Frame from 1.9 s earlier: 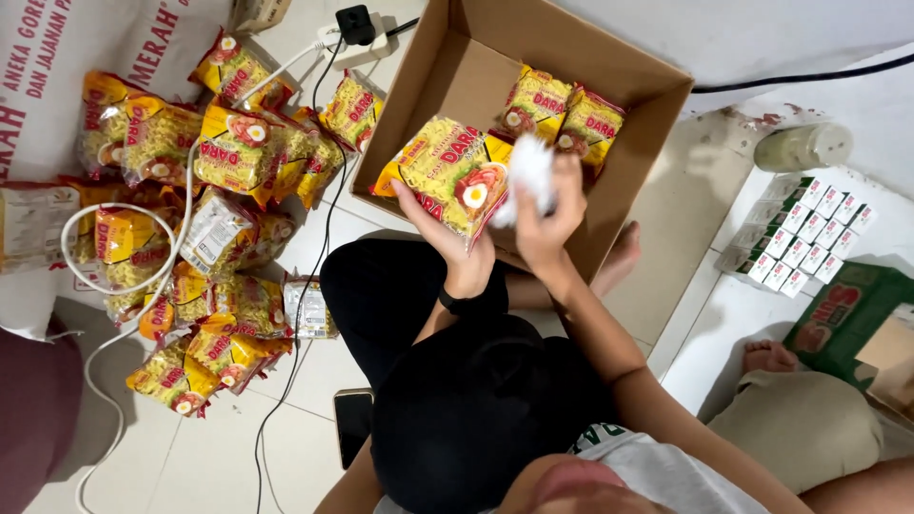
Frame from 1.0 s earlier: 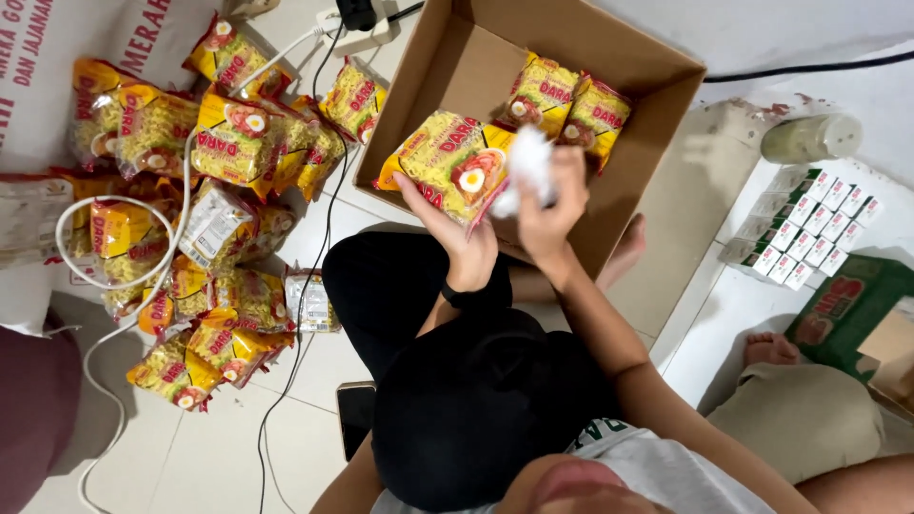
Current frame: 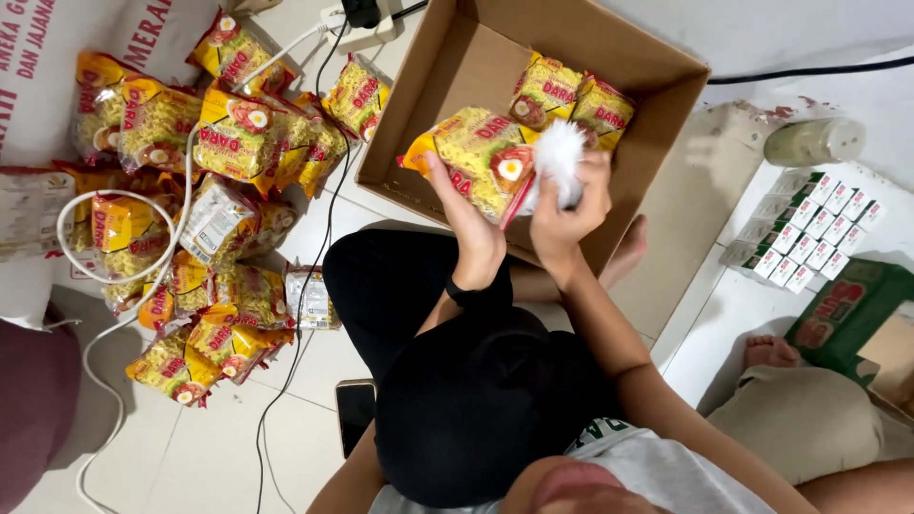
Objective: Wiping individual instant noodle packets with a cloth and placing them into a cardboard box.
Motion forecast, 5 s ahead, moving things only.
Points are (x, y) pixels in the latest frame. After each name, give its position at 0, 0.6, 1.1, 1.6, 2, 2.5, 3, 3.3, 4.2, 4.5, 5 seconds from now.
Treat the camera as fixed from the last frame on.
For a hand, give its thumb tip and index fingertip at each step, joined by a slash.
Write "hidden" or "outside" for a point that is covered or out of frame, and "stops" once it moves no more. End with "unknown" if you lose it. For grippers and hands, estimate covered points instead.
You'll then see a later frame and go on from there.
yellow instant noodle packet: (478, 158) (478, 153) (475, 154) (481, 151) (489, 151) (497, 155) (483, 144) (487, 147) stops
fluffy white cloth: (557, 161) (519, 200) (539, 174) (549, 169) (541, 184) (557, 177) (538, 194) (544, 173) (551, 173) (524, 198) (532, 183)
left hand: (425, 141)/(449, 127) (420, 142)/(450, 126) (422, 140)/(445, 126) (433, 130)/(450, 121) (444, 127)/(463, 119) (452, 127)/(476, 121) (423, 141)/(448, 120) (432, 127)/(462, 113) (439, 126)/(466, 118) (434, 135)/(459, 123) (432, 134)/(460, 120)
right hand: (551, 171)/(562, 185) (523, 201)/(534, 211) (534, 186)/(547, 189) (541, 184)/(555, 187) (538, 187)/(551, 199) (553, 181)/(563, 195) (527, 203)/(544, 208) (544, 186)/(550, 186) (547, 179)/(558, 185) (521, 203)/(533, 205) (538, 184)/(540, 196)

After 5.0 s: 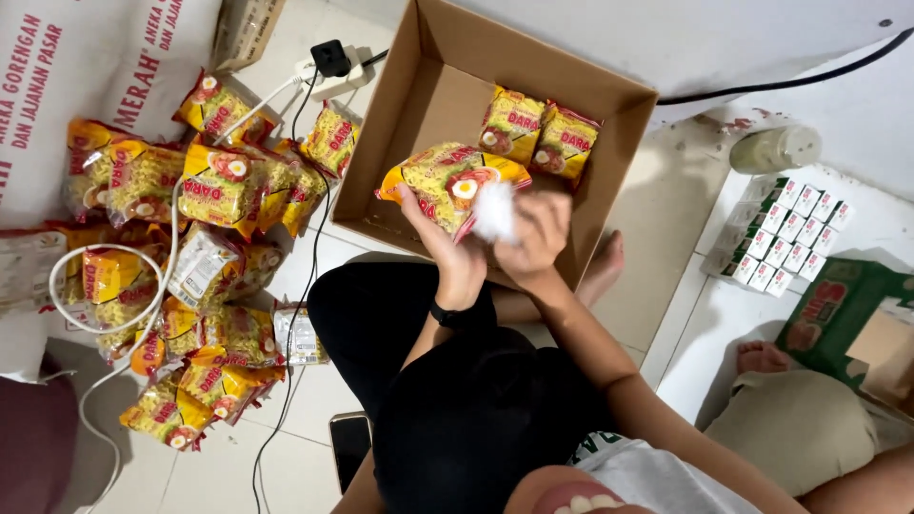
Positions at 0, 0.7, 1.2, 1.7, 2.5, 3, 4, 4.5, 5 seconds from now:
yellow instant noodle packet: (450, 186) (447, 184) (437, 193) (439, 189) (446, 185) (448, 188) (441, 191) stops
fluffy white cloth: (496, 211) (481, 227) (497, 205) (495, 216) (458, 243) (471, 234) (471, 229) (502, 204) (509, 207)
left hand: (392, 174)/(424, 158) (392, 180)/(426, 159) (381, 187)/(410, 167) (379, 185)/(408, 167) (409, 186)/(439, 166) (400, 184)/(431, 170) (384, 184)/(418, 166) (380, 195)/(416, 173) (386, 193)/(418, 171)
right hand: (501, 213)/(506, 223) (486, 233)/(494, 233) (508, 206)/(507, 210) (509, 218)/(506, 215) (465, 253)/(470, 245) (475, 249)/(479, 239) (473, 237)/(480, 231) (503, 208)/(511, 212) (507, 207)/(518, 213)

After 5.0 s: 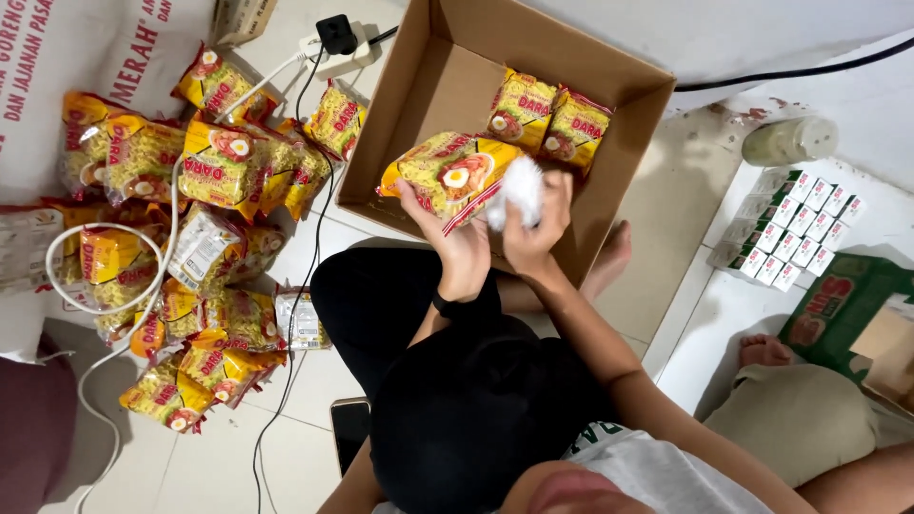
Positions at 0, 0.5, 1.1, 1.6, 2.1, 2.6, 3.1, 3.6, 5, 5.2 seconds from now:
yellow instant noodle packet: (447, 177) (449, 174) (451, 173) (452, 172) (463, 174) (458, 179) (457, 190) (458, 193) (456, 221) (466, 223)
fluffy white cloth: (518, 191) (528, 185) (501, 198) (498, 203) (536, 151) (525, 194) (522, 206) (531, 206) (487, 212) (495, 220)
left hand: (394, 173)/(426, 152) (398, 174)/(432, 149) (405, 168)/(437, 153) (401, 159)/(429, 147) (403, 163)/(431, 147) (418, 163)/(426, 150) (427, 170)/(412, 149) (422, 175)/(400, 158) (439, 204)/(406, 157) (453, 198)/(423, 147)
right hand: (517, 191)/(528, 198) (525, 195)/(537, 180) (503, 204)/(509, 211) (498, 206)/(507, 216) (531, 166)/(538, 163) (545, 209)/(543, 186) (526, 212)/(530, 205) (532, 209)/(551, 217) (496, 217)/(491, 199) (501, 229)/(500, 208)

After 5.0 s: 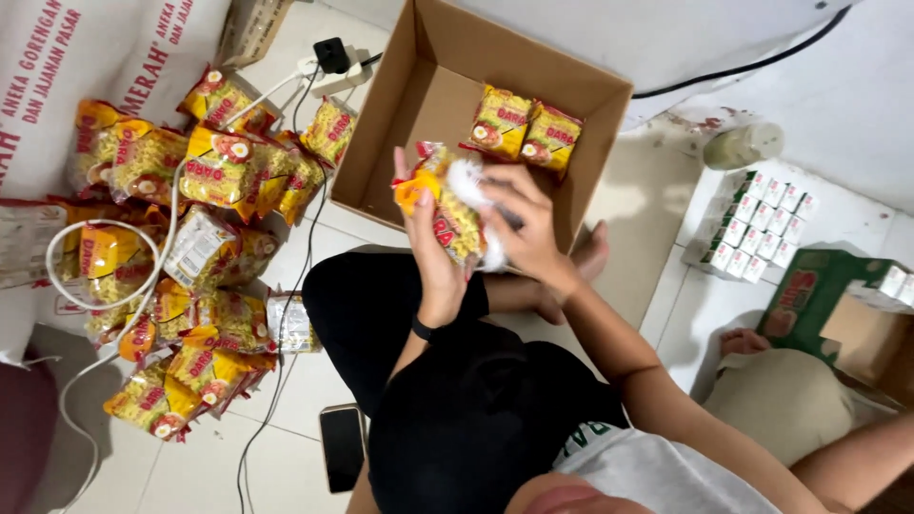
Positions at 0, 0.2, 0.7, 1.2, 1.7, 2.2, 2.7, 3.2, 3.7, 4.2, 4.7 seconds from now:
yellow instant noodle packet: (444, 203) (454, 202) (482, 207) (479, 217) (484, 207) (498, 217) (493, 215) (496, 219) (491, 204) stops
fluffy white cloth: (473, 197) (481, 204) (507, 166) (494, 158) (556, 153) (505, 176) (517, 200) (508, 192) (610, 147) (642, 136) (513, 177)
left hand: (428, 183)/(397, 147) (441, 175)/(413, 137) (496, 204)/(455, 134) (511, 218)/(430, 134) (515, 217)/(431, 125) (531, 228)/(447, 132) (525, 226)/(444, 137) (524, 224)/(449, 140) (524, 216)/(442, 134) (517, 213)/(438, 134) (523, 219)/(452, 120)
right hand: (481, 201)/(476, 185) (486, 212)/(485, 192) (510, 179)/(503, 161) (511, 153)/(497, 148) (559, 143)/(564, 119) (524, 173)/(501, 177) (522, 188)/(504, 191) (522, 186)/(500, 188) (616, 140)/(655, 101) (660, 128)/(822, 94) (525, 177)/(509, 172)

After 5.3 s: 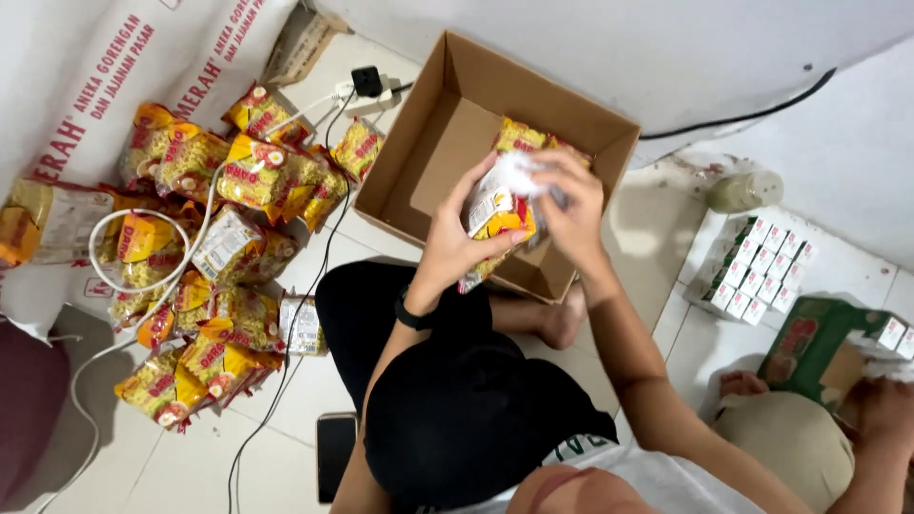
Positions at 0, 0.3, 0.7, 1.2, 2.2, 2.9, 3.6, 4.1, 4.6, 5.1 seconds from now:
yellow instant noodle packet: (498, 217) (496, 219) (494, 220) (489, 225) (488, 227) (489, 204) (542, 180) (535, 198) (526, 204) (513, 196)
fluffy white cloth: (524, 178) (522, 182) (519, 184) (525, 209) (524, 209) (532, 198) (577, 162) (572, 188) (557, 173) (561, 186)
left hand: (529, 242)/(494, 158) (529, 243)/(497, 156) (526, 239)/(496, 157) (524, 238)/(491, 161) (523, 243)/(493, 167) (525, 227)/(501, 149) (579, 199)/(542, 131) (578, 223)/(536, 138) (562, 232)/(521, 145) (552, 224)/(506, 133)
right hand: (538, 184)/(527, 185) (538, 188)/(526, 190) (538, 190)/(527, 189) (537, 203)/(526, 205) (534, 204)/(527, 205) (544, 196)/(542, 196) (580, 171)/(587, 171) (579, 197)/(583, 191) (565, 184)/(573, 182) (562, 184)/(572, 191)

